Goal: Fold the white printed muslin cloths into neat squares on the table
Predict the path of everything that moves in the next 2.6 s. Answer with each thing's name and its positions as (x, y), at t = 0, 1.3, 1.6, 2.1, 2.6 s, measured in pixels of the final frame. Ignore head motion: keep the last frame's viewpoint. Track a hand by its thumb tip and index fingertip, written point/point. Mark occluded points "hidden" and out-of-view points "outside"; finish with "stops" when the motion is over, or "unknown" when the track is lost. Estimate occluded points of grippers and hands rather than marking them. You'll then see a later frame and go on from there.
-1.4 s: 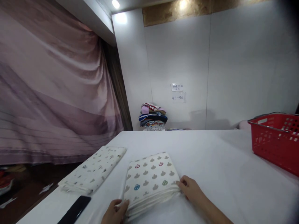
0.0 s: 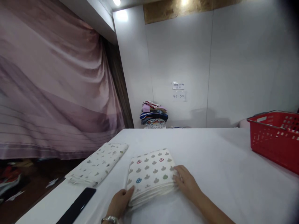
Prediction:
left hand: (133, 187)/(128, 200) (134, 159)/(132, 163) (135, 157)/(132, 159) stops
right hand: (176, 176)/(173, 172) (154, 172)/(155, 163) (154, 159)/(156, 153) stops

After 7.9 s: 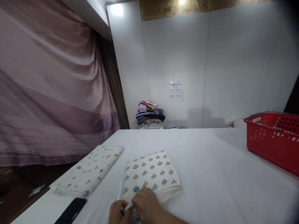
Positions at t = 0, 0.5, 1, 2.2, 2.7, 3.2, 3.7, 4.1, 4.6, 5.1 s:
white mushroom-print muslin cloth: (149, 178) (150, 178) (150, 178) (151, 177) (151, 180) (156, 186) (152, 189) stops

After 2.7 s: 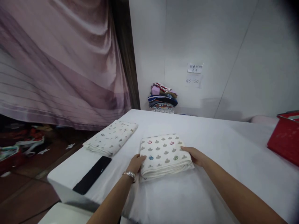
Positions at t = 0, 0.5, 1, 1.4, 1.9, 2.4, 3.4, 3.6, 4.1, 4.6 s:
white mushroom-print muslin cloth: (164, 154) (168, 159) (164, 160) (164, 161) (163, 160) (163, 160) (164, 162) stops
left hand: (147, 156)/(145, 155) (151, 164)/(144, 160) (145, 166)/(138, 158) (170, 177)/(171, 169) (183, 167)/(184, 169) (182, 166)/(182, 167) (152, 193)/(156, 186) (140, 189)/(137, 185) (145, 182)/(145, 182) (145, 182)/(147, 182)
right hand: (181, 147)/(178, 151) (187, 154)/(183, 152) (189, 157)/(186, 153) (194, 172)/(193, 169) (194, 174)/(191, 171) (189, 165)/(190, 168) (178, 179)/(174, 167) (176, 180)/(172, 168) (159, 179)/(157, 177) (160, 176)/(158, 178)

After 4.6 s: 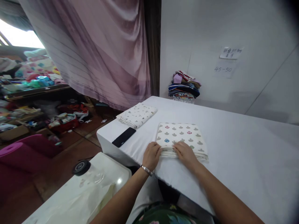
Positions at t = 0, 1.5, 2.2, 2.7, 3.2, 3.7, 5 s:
white mushroom-print muslin cloth: (180, 139) (179, 140) (179, 139) (179, 137) (197, 143) stops
left hand: (162, 149)/(163, 150) (161, 152)/(164, 149) (160, 136)/(156, 135) (167, 131)/(167, 131) unknown
right hand: (174, 148)/(172, 149) (174, 151)/(172, 151) (193, 135)/(193, 132) (195, 135)/(199, 133) (227, 147)/(233, 147) (232, 192)/(237, 184) (236, 190)/(234, 184)

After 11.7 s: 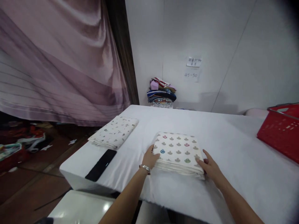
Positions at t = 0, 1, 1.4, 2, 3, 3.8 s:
left hand: (158, 155)/(156, 146) (154, 163)/(157, 157) (151, 165)/(155, 159) (154, 163)/(156, 157) (158, 165)/(160, 159) (154, 156)/(153, 156)
right hand: (197, 158)/(202, 151) (203, 177)/(197, 166) (204, 177)/(198, 167) (203, 173)/(200, 166) (204, 172)/(201, 163) (196, 161)/(197, 161)

